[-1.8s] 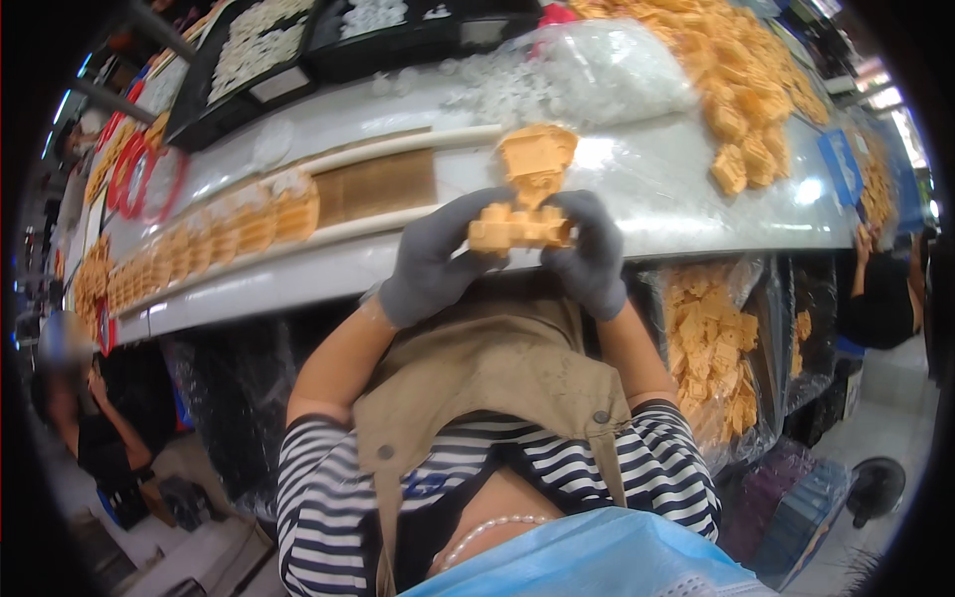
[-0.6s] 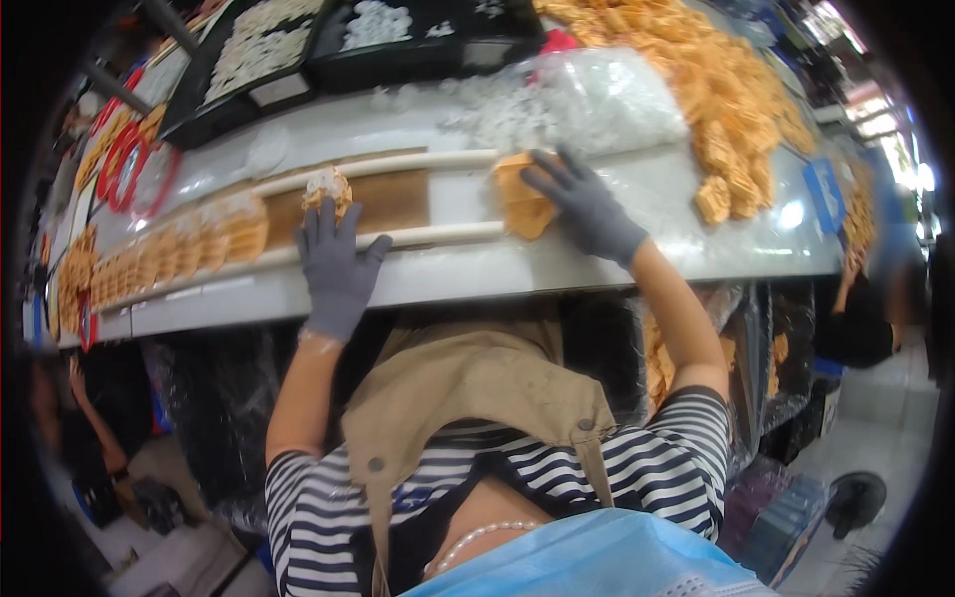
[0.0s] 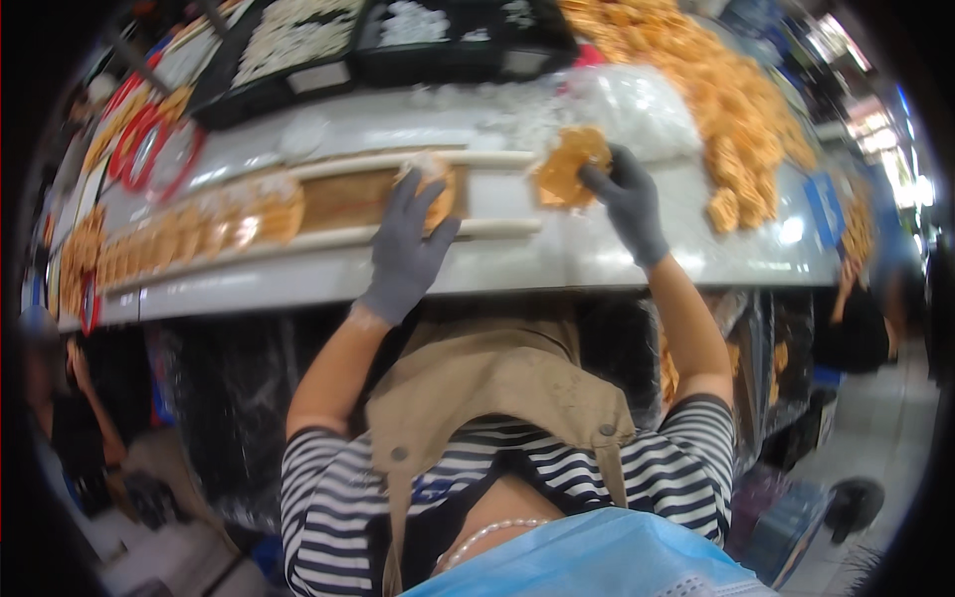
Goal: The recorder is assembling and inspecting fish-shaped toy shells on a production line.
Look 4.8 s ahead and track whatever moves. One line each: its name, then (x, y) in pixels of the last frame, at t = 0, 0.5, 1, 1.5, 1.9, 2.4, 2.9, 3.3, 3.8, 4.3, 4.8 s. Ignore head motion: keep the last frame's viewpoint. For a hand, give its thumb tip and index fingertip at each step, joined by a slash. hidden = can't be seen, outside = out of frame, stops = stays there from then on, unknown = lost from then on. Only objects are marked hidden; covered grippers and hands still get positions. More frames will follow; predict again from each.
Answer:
orange shell half with white gears: (428, 191) (391, 193) (405, 206) (427, 227) (455, 253) (427, 247) (436, 289) (442, 302) (462, 281) (522, 257) (581, 284)
orange fish shell cover: (576, 161) (421, 187) (426, 190) (419, 205) (467, 242) (446, 232) (450, 274) (460, 287) (476, 269) (509, 246) (566, 269)
left hand: (453, 224)/(433, 186) (381, 163)/(387, 159) (417, 161)/(430, 162) (409, 181)/(417, 168) (496, 262)/(477, 211) (445, 242)/(434, 176) (438, 288)/(439, 202) (416, 294)/(445, 225) (450, 278)/(464, 210) (512, 267)/(503, 201) (541, 274)/(555, 216)
right hand: (581, 169)/(583, 149) (443, 179)/(450, 156) (448, 177)/(448, 164) (447, 188)/(448, 166) (501, 180)/(493, 198) (545, 260)/(508, 164) (463, 326)/(483, 240) (478, 337)/(491, 253) (502, 283)/(513, 237) (530, 196)/(525, 209) (622, 189)/(568, 217)

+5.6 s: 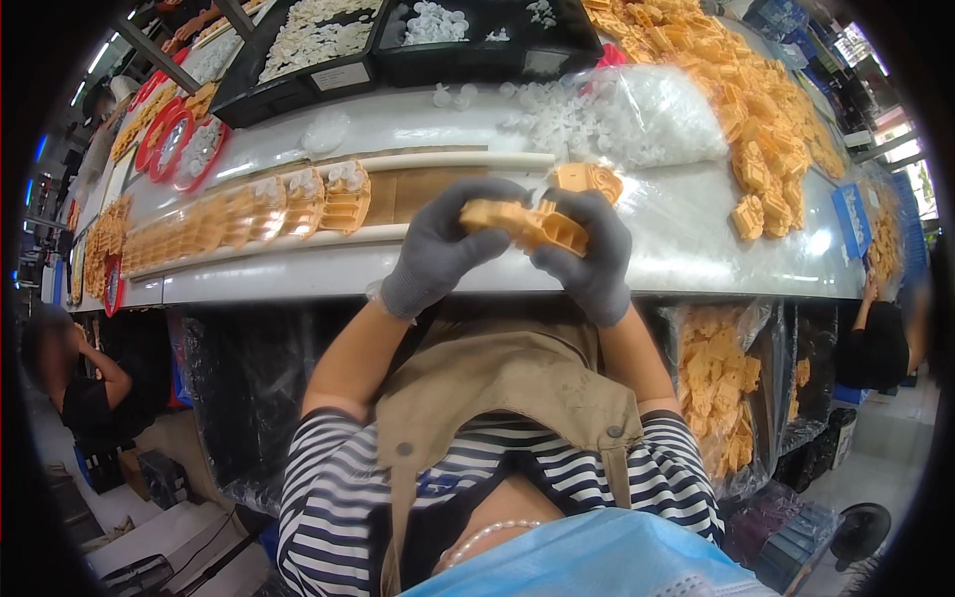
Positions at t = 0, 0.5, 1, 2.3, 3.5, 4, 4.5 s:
orange shell half with white gears: (524, 228) (580, 223) hidden hidden hidden hidden hidden
orange fish shell cover: (524, 222) (581, 219) hidden hidden hidden hidden hidden
orange fish shell cover: (588, 184) (588, 184) (588, 184) (574, 190) (482, 162) (466, 213) (514, 231)
orange shell half with white gears: (343, 199) (343, 199) (343, 199) (420, 193) (469, 213) (472, 224) (521, 237)
left hand: (507, 237)/(510, 186) (556, 246)/(550, 175) (415, 239)/(409, 213) (447, 200)/(406, 150) (444, 160)/(498, 174) (473, 167)/(505, 179) (535, 226)/(524, 190)
right hand: (529, 246)/(554, 194) (625, 214)/(621, 195) (811, 157)/(819, 150) (593, 200)/(583, 151) (567, 173)/(572, 163) (539, 243)/(523, 237) (561, 171)/(551, 173)

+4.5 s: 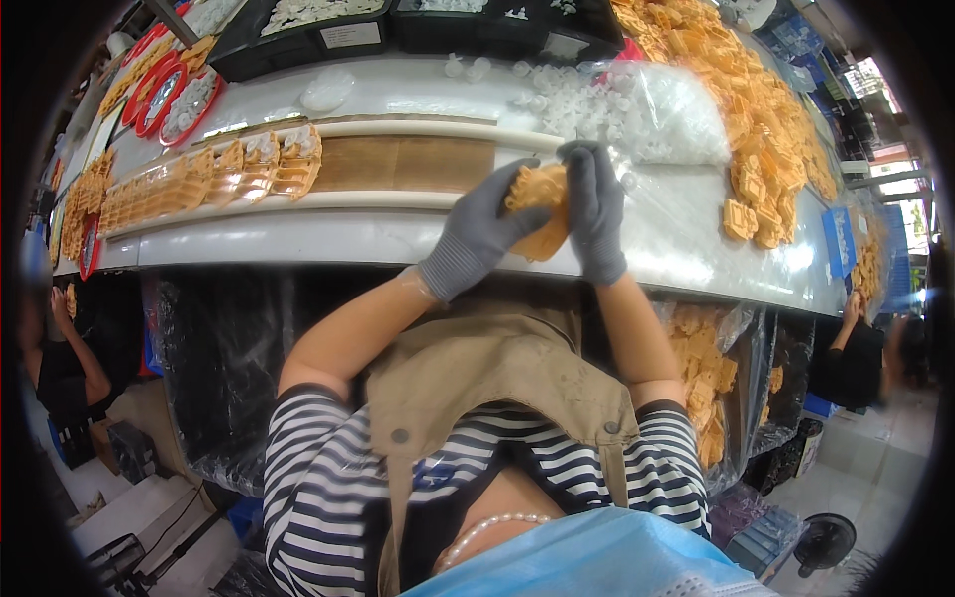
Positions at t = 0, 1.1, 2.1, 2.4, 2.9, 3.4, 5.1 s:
orange fish shell cover: (540, 209) (546, 229) hidden hidden hidden hidden hidden
orange shell half with white gears: (295, 163) (295, 163) (295, 163) (295, 163) (295, 163) (295, 163) (349, 164)
orange shell half with white gears: (258, 167) (258, 167) (258, 167) (258, 167) (258, 167) (258, 167) (301, 171)
left hand: (544, 206)/(533, 169) (519, 237)/(523, 181) (476, 210)/(477, 185) (433, 213)/(431, 191) (447, 208)/(446, 187) (445, 215)/(445, 195) (345, 188)/(306, 150)
right hand: (578, 155)/(564, 155) (531, 254)/(557, 198) (777, 195)/(788, 197) (769, 166)/(763, 160) (791, 177)/(786, 178) (731, 218)/(778, 227) (755, 198)/(773, 207)

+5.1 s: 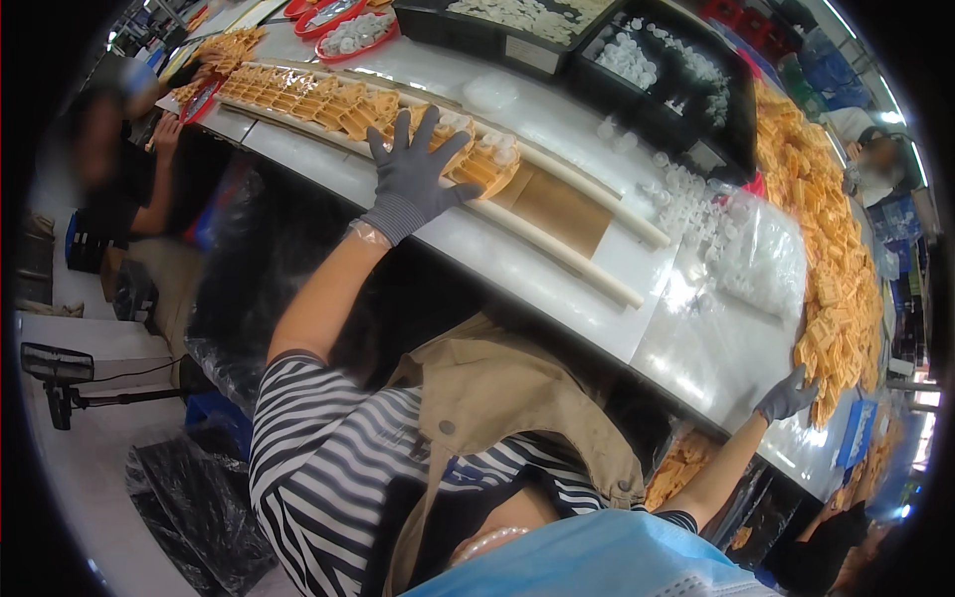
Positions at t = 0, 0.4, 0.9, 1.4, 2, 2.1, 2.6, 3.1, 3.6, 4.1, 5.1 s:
orange shell half with white gears: (489, 164) (544, 191) (617, 242) stops
orange shell half with white gears: (448, 146) (490, 164) (568, 203) stops
orange fish shell cover: hidden hidden hidden hidden hidden hidden hidden (752, 355) (727, 269) (585, 206) (600, 240)
orange fish shell cover: hidden hidden hidden hidden hidden hidden hidden (714, 380) (692, 291) stops
left hand: (475, 181)/(458, 131) (538, 237)/(528, 178) (595, 283)/(599, 221) (588, 277)/(601, 221) (583, 280)/(602, 228) (579, 279)/(598, 229) (581, 283)/(594, 236) (575, 222)/(567, 160) (568, 202)/(548, 150) (573, 214)/(580, 191) (551, 207)/(551, 151)
right hand: (805, 363)/(817, 378) (770, 362)/(785, 367) (722, 354)/(733, 345) (728, 459)/(733, 456) (656, 466)/(684, 463) (660, 467)/(684, 461) (672, 487)/(684, 484) (757, 366)/(759, 356) (735, 273)/(742, 257) (625, 217)/(651, 166) (611, 260)/(627, 234)

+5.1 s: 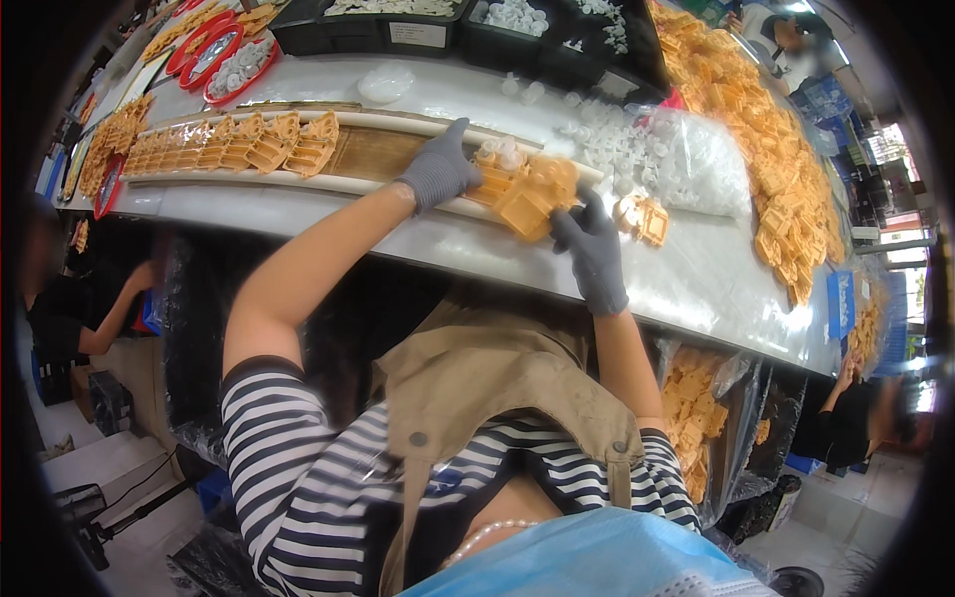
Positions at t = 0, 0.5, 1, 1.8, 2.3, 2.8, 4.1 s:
orange shell half with white gears: (495, 173) (481, 180) (504, 183) (492, 216) (524, 246) (532, 260) (569, 264)
orange fish shell cover: (537, 197) (519, 178) (493, 227) (499, 292) (539, 241) (538, 255) (575, 259)
left hand: (479, 179)/(463, 125) (475, 161)/(464, 134) (484, 178)/(482, 153) (476, 180)/(507, 188) (506, 183)/(556, 204) (535, 214)/(552, 220) (560, 257)/(566, 193)
right hand: (555, 212)/(562, 182) (548, 186)/(554, 161) (522, 229)/(517, 205) (529, 289)/(517, 234) (573, 246)/(574, 218) (565, 259)/(569, 229) (588, 285)/(599, 229)

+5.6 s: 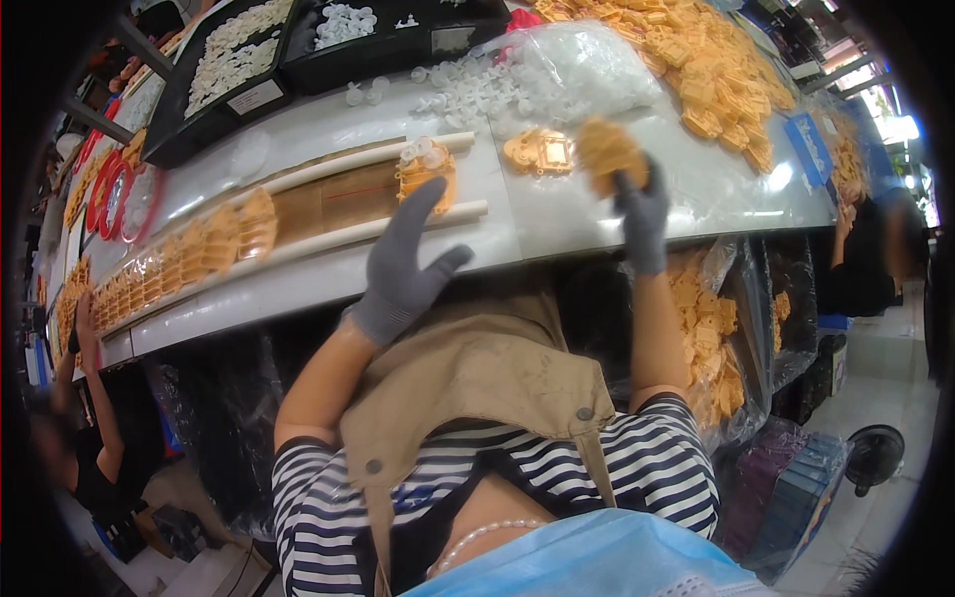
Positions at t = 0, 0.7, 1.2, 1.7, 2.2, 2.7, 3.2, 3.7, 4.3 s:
orange shell half with white gears: (427, 176) (434, 171) (441, 175) (428, 200) (437, 216) (465, 233) (438, 224) (433, 254) (458, 231)
orange fish shell cover: (540, 152) (543, 151) (539, 150) (455, 196) (432, 212) (455, 229) (430, 219) (425, 249) (456, 225)
left hand: (464, 250)/(433, 182) (434, 197)/(393, 126) (427, 192)/(431, 154) (426, 226)/(447, 175) (412, 188)/(439, 172) (477, 244)/(460, 192) (442, 239)/(417, 170) (419, 261)/(422, 214) (455, 258)/(428, 175)
right hand: (612, 170)/(622, 154) (566, 153)/(577, 129) (559, 165)/(552, 167) (496, 204)/(482, 207) (477, 225)/(482, 227) (492, 171)/(486, 180) (492, 218)/(496, 146) (449, 287)/(451, 212) (469, 254)/(484, 188)

